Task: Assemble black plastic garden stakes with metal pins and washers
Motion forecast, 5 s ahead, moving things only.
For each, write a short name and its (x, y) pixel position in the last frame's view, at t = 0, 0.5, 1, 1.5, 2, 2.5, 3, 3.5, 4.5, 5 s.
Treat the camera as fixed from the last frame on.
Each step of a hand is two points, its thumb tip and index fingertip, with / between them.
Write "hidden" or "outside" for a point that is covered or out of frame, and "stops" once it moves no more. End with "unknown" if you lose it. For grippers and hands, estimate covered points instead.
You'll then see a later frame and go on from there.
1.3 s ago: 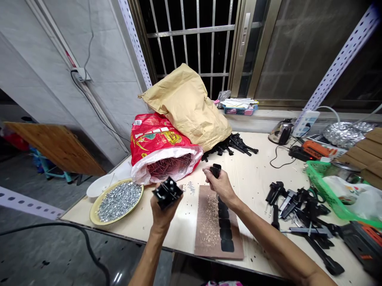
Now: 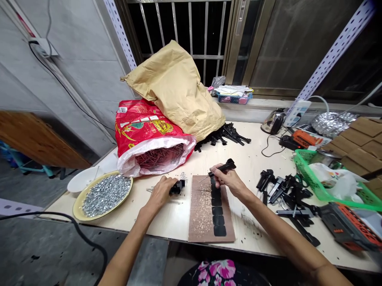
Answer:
black plastic stake with metal pin: (223, 168) (217, 185) (213, 186) (209, 187) (218, 187) stops
black plastic stake with metal pin: (178, 186) (177, 194) (180, 193) (172, 199) stops
black plastic stake with metal pin: (177, 188) (174, 198) (178, 198) (173, 209) stops
black plastic stake with metal pin: (175, 190) (171, 200) (169, 200) (162, 208) stops
black plastic stake with metal pin: (173, 191) (167, 202) (152, 207) stops
left hand: (174, 191)/(178, 189) (172, 212)/(177, 188) (179, 202)/(182, 187) (182, 186)/(183, 185) (185, 183)/(186, 186) (191, 183)/(191, 183) (194, 183)/(193, 182) (198, 182)/(197, 181) (198, 184)/(197, 183) (194, 183)/(191, 183)
right hand: (213, 169)/(212, 172) (208, 189)/(205, 179) (221, 177)/(204, 179) (207, 190)/(205, 179) (211, 188)/(210, 188) (203, 185)/(198, 183) (204, 185)/(202, 184) (204, 184)/(203, 183) (203, 185)/(201, 184) (198, 188)/(198, 185)

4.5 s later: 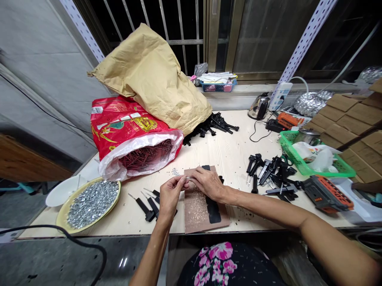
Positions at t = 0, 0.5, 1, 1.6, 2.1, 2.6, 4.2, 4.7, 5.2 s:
black plastic stake with metal pin: (207, 179) (206, 179) (208, 175) (224, 171) (227, 165) (227, 181) (243, 174) stops
black plastic stake with metal pin: (160, 195) (160, 195) (160, 195) (160, 195) (160, 195) (160, 195) (160, 195) (159, 190) (201, 157)
left hand: (187, 179)/(186, 178) (183, 178)/(181, 178) (183, 178)/(181, 176) (193, 179)/(194, 174) (200, 183)/(198, 175) (200, 184)/(199, 174) (197, 188)/(199, 179) (197, 192)/(202, 181) (173, 188)/(174, 189)
right hand: (193, 179)/(191, 178) (189, 183)/(189, 179) (192, 176)/(194, 177) (210, 173)/(210, 172) (216, 172)/(218, 173) (217, 184)/(219, 187) (175, 181)/(181, 182) (147, 181)/(148, 181) (193, 157)/(189, 157)

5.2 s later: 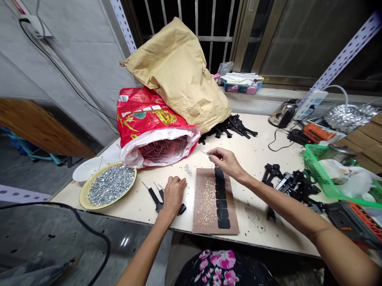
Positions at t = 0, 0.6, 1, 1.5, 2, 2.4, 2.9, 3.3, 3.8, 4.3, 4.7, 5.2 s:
black plastic stake with metal pin: (220, 158) (224, 179) (227, 180) (230, 179) (233, 181) (234, 182) (234, 181) (235, 179) (234, 181) (235, 183) (243, 178) (248, 192)
left hand: (185, 183)/(186, 185) (185, 180)/(186, 182) (199, 177)/(197, 177) (205, 177)/(203, 178) (207, 179)/(204, 179) (208, 180)/(205, 179) (207, 178)/(204, 177) (209, 178)/(206, 178) (210, 179)/(206, 178) (211, 179)/(208, 181) (211, 179)/(207, 174) (208, 183)/(207, 177)
right hand: (212, 157)/(208, 155) (215, 176)/(210, 174) (211, 179)/(206, 176) (213, 180)/(210, 178) (216, 179)/(214, 181) (216, 180)/(215, 181) (214, 178)/(215, 179) (214, 178)/(213, 179) (214, 179)/(215, 181) (213, 182)/(213, 181) (224, 176)/(223, 176) (230, 191)/(231, 194)

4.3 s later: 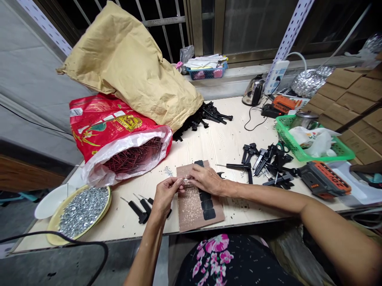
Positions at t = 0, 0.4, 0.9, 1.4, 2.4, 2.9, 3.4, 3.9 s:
black plastic stake with metal pin: (208, 176) (215, 169) (222, 183) (218, 162) (241, 159) stops
black plastic stake with metal pin: (159, 208) (159, 208) (159, 208) (159, 208) (159, 208) (157, 211) (154, 196) (189, 155)
left hand: (185, 179)/(184, 181) (185, 179)/(184, 174) (185, 182)/(185, 176) (186, 182)/(186, 176) (185, 184)/(189, 179) (192, 191)/(192, 184) unknown
right hand: (189, 181)/(190, 179) (200, 171)/(200, 171) (209, 184)/(211, 187) (207, 174)/(209, 178) (224, 157)/(227, 159) (144, 204)/(149, 199) (141, 191)/(143, 190) (185, 157)/(181, 157)

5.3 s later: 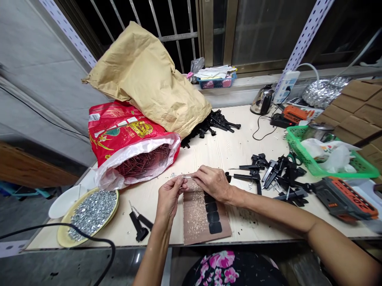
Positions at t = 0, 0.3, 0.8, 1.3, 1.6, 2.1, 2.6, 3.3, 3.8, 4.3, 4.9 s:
black plastic stake with metal pin: (213, 177) (217, 177) (217, 179) (219, 184) (225, 180) (236, 196) (230, 170) (236, 180) (251, 175) stops
black plastic stake with metal pin: (147, 223) (147, 223) (147, 223) (147, 223) (147, 223) (147, 223) (147, 223) (147, 223) (147, 223) (157, 205) (165, 183)
left hand: (184, 178)/(184, 177) (188, 178)/(189, 178) (189, 179)/(190, 179) (195, 181)/(195, 183) (197, 182)/(195, 176) (197, 186)/(196, 179) (195, 185)/(194, 179) (194, 187)/(196, 181) (197, 192)/(201, 190) (211, 285)/(216, 261) (114, 229)/(117, 224)
right hand: (195, 178)/(193, 177) (197, 179)/(199, 178) (198, 180)/(197, 178) (201, 182)/(201, 183) (209, 181)/(209, 182) (220, 199)/(221, 205) (216, 185)/(218, 189) (226, 186)/(226, 188) (160, 209)/(165, 208) (146, 207)/(143, 205) (152, 186)/(147, 186)

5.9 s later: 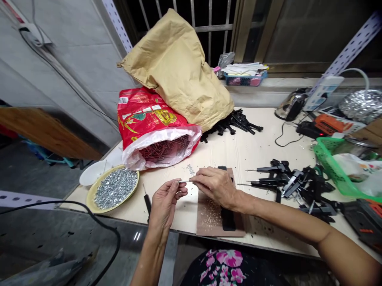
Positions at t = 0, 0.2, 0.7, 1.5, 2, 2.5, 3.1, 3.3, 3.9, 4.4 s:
black plastic stake with metal pin: (213, 181) (221, 179) (232, 175) (234, 177) (234, 176) (234, 183) (245, 181) (246, 171) (245, 186) (272, 179)
left hand: (180, 183)/(180, 181) (189, 179)/(188, 178) (201, 175)/(199, 173) (205, 176)/(203, 177) (207, 177)/(205, 178) (211, 179)/(209, 179) (212, 184)/(210, 176) (210, 183)/(208, 177) (210, 182)/(210, 179) (207, 189)/(207, 182)
right hand: (195, 184)/(191, 182) (204, 179)/(200, 178) (215, 175)/(212, 176) (217, 176)/(216, 176) (218, 177)/(217, 177) (219, 179)/(220, 181) (236, 184)/(237, 189) (239, 179)/(239, 186) (235, 188)/(237, 192) (231, 186)/(233, 187)

